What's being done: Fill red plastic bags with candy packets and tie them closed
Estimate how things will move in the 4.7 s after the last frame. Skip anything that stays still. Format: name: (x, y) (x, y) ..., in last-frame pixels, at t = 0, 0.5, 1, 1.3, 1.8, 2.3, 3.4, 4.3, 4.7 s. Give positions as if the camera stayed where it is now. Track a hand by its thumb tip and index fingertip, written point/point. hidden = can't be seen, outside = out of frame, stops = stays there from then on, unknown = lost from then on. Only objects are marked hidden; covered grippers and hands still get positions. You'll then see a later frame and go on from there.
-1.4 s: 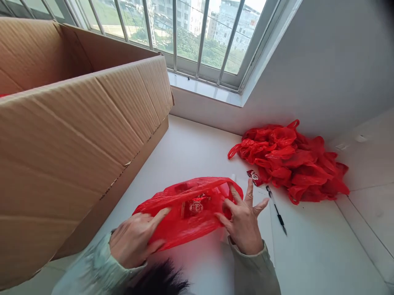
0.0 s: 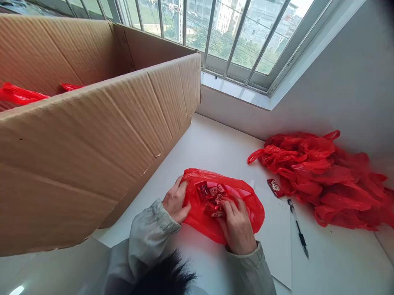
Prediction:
red plastic bag with candy: (220, 205) (228, 205) (225, 203) (226, 204) (225, 204) (220, 199) (216, 195) stops
red candy packet: (215, 211) (224, 210) (214, 205) (217, 203) stops
red candy packet: (216, 191) (216, 191) (216, 191) (216, 191) (219, 189) (215, 191) (220, 184) stops
left hand: (185, 200)/(196, 183) (201, 194)/(208, 179) (203, 188)/(204, 181) (210, 195)/(214, 181) (203, 193)/(208, 178) (205, 188)/(206, 184) (218, 191)/(214, 185) (218, 186)/(217, 185) (219, 187)/(217, 185)
right hand: (223, 212)/(217, 204) (235, 220)/(225, 214) (230, 205)/(228, 199) (228, 208)/(218, 200) (224, 194)/(219, 184) (222, 189)/(216, 184) (226, 184)/(225, 180) (225, 179)/(223, 181) (224, 182)/(223, 183)

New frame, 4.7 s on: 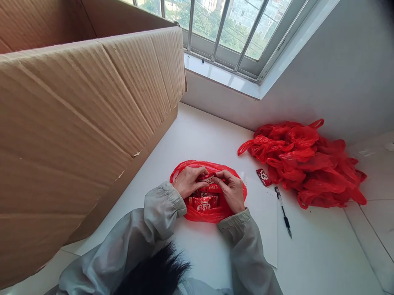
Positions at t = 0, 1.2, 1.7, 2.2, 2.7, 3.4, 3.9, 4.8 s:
red plastic bag with candy: (208, 193) (204, 195) (204, 197) (201, 197) (203, 195) (201, 179) (202, 186) (217, 193)
left hand: (209, 183)/(208, 181) (205, 194)/(202, 195) (210, 190)/(207, 183) (191, 171)/(190, 160) (177, 173)/(179, 162) (165, 153)/(169, 144) (178, 158)/(172, 137) (195, 239)/(191, 136)
right hand: (214, 178)/(213, 179) (218, 188)/(215, 188) (212, 180)/(211, 184) (217, 179)/(213, 184) (237, 190)/(238, 177) (259, 167)/(252, 157) (251, 164)/(243, 162) (263, 223)/(257, 154)

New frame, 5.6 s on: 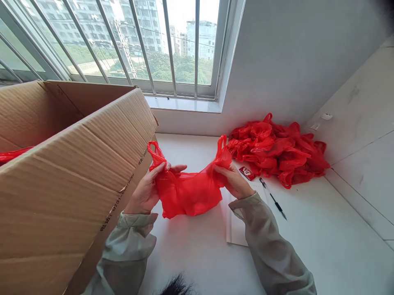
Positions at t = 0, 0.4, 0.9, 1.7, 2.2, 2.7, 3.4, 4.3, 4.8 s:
red plastic bag with candy: (190, 190) (190, 191) (191, 199) (192, 201) (190, 207) (195, 212) (194, 197) (195, 196) (190, 197)
left hand: (170, 162)/(168, 172) (181, 158)/(174, 167) (202, 195)/(199, 192) (196, 175)/(201, 177) (202, 197)/(194, 193) (198, 196)/(196, 199) (158, 199)/(152, 215) (177, 195)/(191, 201) (186, 196)/(190, 219)
right hand: (213, 165)/(212, 166) (213, 166)/(209, 163) (195, 177)/(184, 173) (202, 178)/(203, 180) (203, 180)/(195, 177) (199, 185)/(192, 183) (220, 178)/(219, 182) (202, 178)/(211, 182) (191, 187)/(198, 188)

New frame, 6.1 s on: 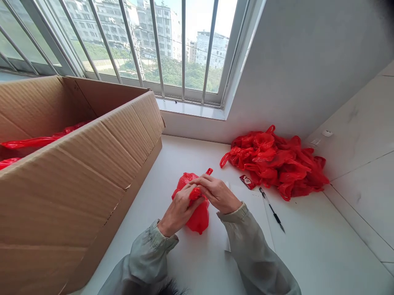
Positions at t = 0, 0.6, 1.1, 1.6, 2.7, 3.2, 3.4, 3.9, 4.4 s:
red plastic bag with candy: (195, 206) (194, 208) (194, 206) (187, 206) (193, 203) (185, 170) (178, 144) (181, 140) (181, 140)
red plastic bag with candy: (238, 157) (238, 157) (238, 157) (238, 157) (238, 157) (238, 157) (238, 157) (238, 157) (228, 161)
left hand: (203, 196)/(202, 200) (196, 191)/(184, 195) (193, 202)/(187, 203) (189, 194)/(191, 195) (192, 204)/(187, 206) (147, 187)/(161, 199) (161, 192)/(166, 204) (175, 191)/(174, 202) (176, 192)/(176, 204)
right hand: (200, 186)/(189, 186) (200, 196)/(202, 204) (200, 193)/(193, 194) (193, 197)/(189, 196) (196, 210)/(196, 188) (195, 163)/(186, 160) (187, 138)/(177, 135) (203, 143)/(198, 138) (226, 155)/(225, 154)

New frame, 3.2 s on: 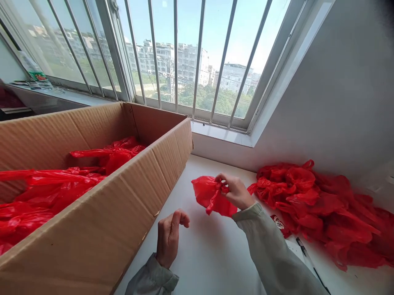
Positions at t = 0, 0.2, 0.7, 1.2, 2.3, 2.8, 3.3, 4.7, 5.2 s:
red plastic bag with candy: (213, 196) (206, 165) (208, 161) stops
red plastic bag with candy: (265, 190) (265, 190) (265, 190) (257, 191) (225, 240) (231, 236) (234, 228) (240, 211) (249, 226)
left hand: (178, 212)/(188, 227) (189, 219)/(192, 234) (203, 221)/(200, 234) (203, 222)/(202, 236) (222, 224)/(220, 227) (230, 240)/(230, 222) (204, 209)/(203, 211) (215, 187)/(214, 182) (252, 242)/(282, 237)
right hand: (225, 191)/(216, 185) (216, 161)/(207, 157) (231, 166)/(226, 160) (258, 186)/(255, 184) (242, 233)/(241, 234) (242, 238)/(243, 222) unknown

